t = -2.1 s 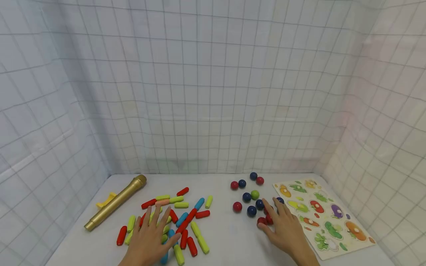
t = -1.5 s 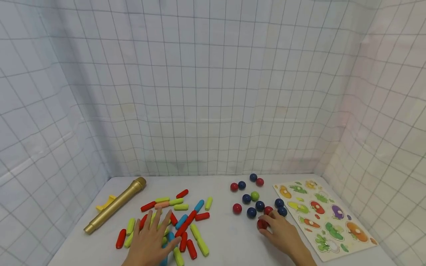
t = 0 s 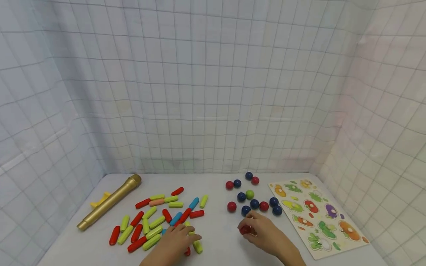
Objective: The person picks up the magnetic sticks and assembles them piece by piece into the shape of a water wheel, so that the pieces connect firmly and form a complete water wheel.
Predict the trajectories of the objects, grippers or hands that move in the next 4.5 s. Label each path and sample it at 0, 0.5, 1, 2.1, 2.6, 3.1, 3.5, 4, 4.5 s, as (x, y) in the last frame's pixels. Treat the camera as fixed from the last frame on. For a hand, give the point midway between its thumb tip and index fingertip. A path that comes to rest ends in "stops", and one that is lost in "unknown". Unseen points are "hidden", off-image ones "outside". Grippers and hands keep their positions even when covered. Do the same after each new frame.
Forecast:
red magnetic ball: (244, 230) (236, 249) (236, 251) (229, 253) (222, 257) (224, 259) (232, 254) stops
lime green magnetic stick: (198, 246) (199, 248) (206, 253) (209, 258) (213, 263) (219, 265) (227, 263) stops
red magnetic stick: (187, 251) hidden hidden hidden hidden hidden (181, 261) (185, 261) (188, 257)
left hand: (190, 247) (192, 246) (199, 256) (201, 264) outside (201, 265) (178, 257) (181, 263) (182, 258)
right hand: (234, 232) (224, 252) (224, 255) (218, 255) (210, 261) (212, 262) (219, 256) stops

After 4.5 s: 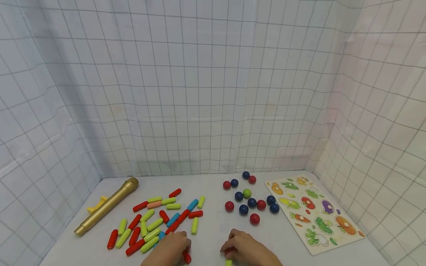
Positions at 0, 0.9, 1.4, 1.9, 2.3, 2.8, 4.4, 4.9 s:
red magnetic ball: (229, 252) (228, 253) (220, 260) (219, 262) (224, 259) (225, 256) (220, 257) (219, 259)
red magnetic stick: (186, 257) (195, 252) (203, 258) (211, 265) (216, 264) (218, 263) hidden hidden
red magnetic stick: (178, 238) (178, 238) (178, 238) (178, 238) (178, 236) (178, 233) hidden (212, 262)
right hand: (216, 255) (214, 255) (209, 262) (208, 264) (209, 263) stops

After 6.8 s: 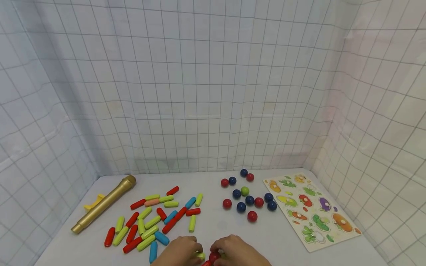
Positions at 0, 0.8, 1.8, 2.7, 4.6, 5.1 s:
red magnetic stick: (208, 264) (212, 264) (214, 265) stops
lime green magnetic stick: (200, 256) hidden (202, 263) stops
light blue magnetic stick: (162, 238) (162, 238) (167, 239) (174, 227) (199, 254) (198, 253)
light blue magnetic stick: (153, 252) (153, 252) (153, 252) (153, 252) (155, 261) (169, 248)

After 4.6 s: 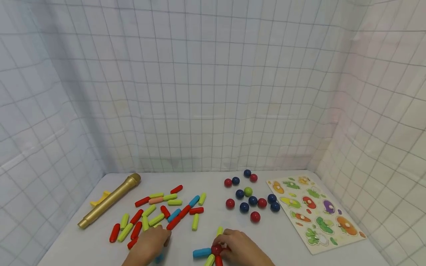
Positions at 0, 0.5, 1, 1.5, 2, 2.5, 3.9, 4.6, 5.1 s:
red magnetic ball: (216, 250) (216, 249) (216, 249) (215, 247) (211, 240) (211, 241) (215, 257) (215, 261) (216, 256)
red magnetic ball: (255, 216) (255, 216) (255, 216) (255, 216) (255, 216) (255, 216) (241, 231) (232, 235) (218, 226)
lime green magnetic stick: (220, 232) (220, 232) (219, 232) (216, 232) (209, 226) (207, 226) (221, 241) (224, 245) (217, 238)
red magnetic stick: hidden hidden (227, 244) (228, 245) (224, 234) (224, 233) (227, 261) outside (229, 256)
red magnetic stick: (219, 261) (218, 262) (220, 264) (222, 263) (220, 253) (220, 253) hidden outside outside
lime green magnetic stick: (210, 261) (208, 262) (208, 264) (210, 264) (209, 258) (210, 260) hidden hidden outside
light blue magnetic stick: (159, 258) (172, 245) (200, 238) (205, 243) (201, 238) (202, 242) hidden hidden hidden
left hand: (160, 251) (166, 246) (196, 240) (200, 244) (198, 239) (207, 244) (212, 261) (212, 261) (215, 257)
right hand: (209, 251) (208, 250) (209, 249) (210, 246) (210, 255) (212, 255) (228, 234) (221, 239) (232, 211)

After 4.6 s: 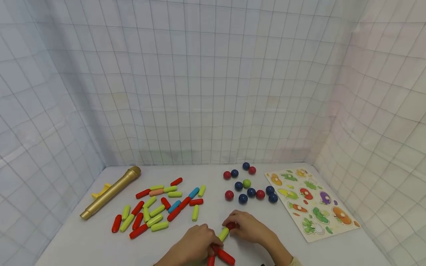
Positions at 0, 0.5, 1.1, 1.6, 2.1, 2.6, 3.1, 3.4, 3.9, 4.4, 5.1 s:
red magnetic ball: (214, 250) (215, 245) (214, 243) (213, 241) (213, 239) hidden hidden hidden (215, 243) (215, 242) (217, 247)
red magnetic ball: (231, 225) (217, 217) (215, 216) (214, 214) (214, 213) (213, 212) (193, 231) (187, 235) (183, 238) (182, 239) hidden
dark blue magnetic ball: (243, 199) (243, 200) (247, 208) (243, 229) (240, 231) (239, 232) (226, 229) (219, 222) (213, 217) (212, 216) (204, 219)
red magnetic ball: (229, 195) (229, 195) (229, 195) (229, 195) (229, 195) (229, 195) (239, 202) (247, 217) (242, 229) (238, 229) (232, 225)
lime green magnetic stick: (223, 235) (217, 229) (215, 226) (214, 225) (214, 223) (213, 223) hidden hidden hidden hidden hidden
red magnetic stick: (226, 257) (228, 245) (228, 240) (226, 237) (226, 236) (227, 235) (221, 239) (217, 233) (214, 227) (213, 226) hidden
red magnetic stick: (211, 261) (221, 262) (223, 259) (223, 255) (222, 254) (222, 255) (226, 261) (226, 251) (227, 240) (227, 238) (225, 235)
lime green magnetic stick: hidden (208, 263) (211, 262) (211, 259) (210, 259) (210, 257) outside (226, 264) (229, 253) stops
light blue magnetic stick: hidden hidden hidden hidden hidden hidden hidden outside (220, 264) (220, 262) (224, 263)
light blue magnetic stick: hidden hidden hidden hidden hidden hidden hidden outside (207, 265) (208, 264) (212, 265)
left hand: (212, 250) (214, 246) (214, 244) (213, 241) (212, 241) (209, 250) (214, 262) (215, 256) (216, 245) (213, 243) (214, 255)
right hand: (220, 229) (231, 203) (236, 210) (231, 232) (226, 237) (224, 201) (231, 208) (236, 222) (231, 235) (224, 235) (237, 205)

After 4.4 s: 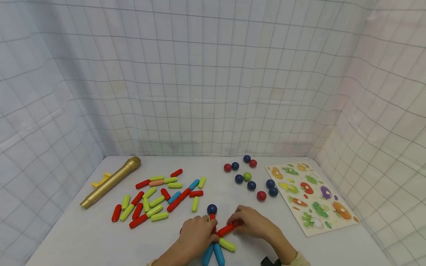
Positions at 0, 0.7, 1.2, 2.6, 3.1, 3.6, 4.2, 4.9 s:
red magnetic ball: (214, 234) (216, 239) (217, 243) (218, 243) (218, 245) (217, 238) stops
red magnetic ball: (181, 231) hidden hidden outside outside outside stops
dark blue magnetic ball: (212, 210) (204, 212) (186, 228) (188, 228) (184, 236) (182, 237) hidden hidden
red magnetic ball: (237, 222) (232, 219) (217, 215) (217, 213) (210, 214) (203, 211) stops
red magnetic ball: (262, 196) (258, 198) (256, 199) (235, 222) (230, 218) (222, 210) stops
dark blue magnetic ball: (252, 185) (252, 185) (252, 185) (252, 185) (249, 185) (250, 206) (239, 225) (239, 223)
lime green magnetic stick: hidden hidden (204, 261) (206, 257) (211, 260) (213, 255) stops
red magnetic stick: (226, 231) (224, 228) (216, 224) (217, 222) (212, 223) (207, 218) stops
lime green magnetic stick: (227, 245) (228, 243) (225, 236) (227, 232) (225, 228) (220, 222) stops
light blue magnetic stick: (219, 254) (222, 255) (229, 247) (230, 244) (231, 241) (227, 231) stops
light blue magnetic stick: (207, 256) (211, 257) (224, 259) (226, 257) (229, 254) (228, 244) stops
left hand: (212, 235) (212, 247) (213, 245) (214, 249) (215, 246) (211, 239) stops
right hand: (223, 228) (237, 199) (244, 203) (227, 213) (240, 189) (239, 209) (225, 231) (228, 218)

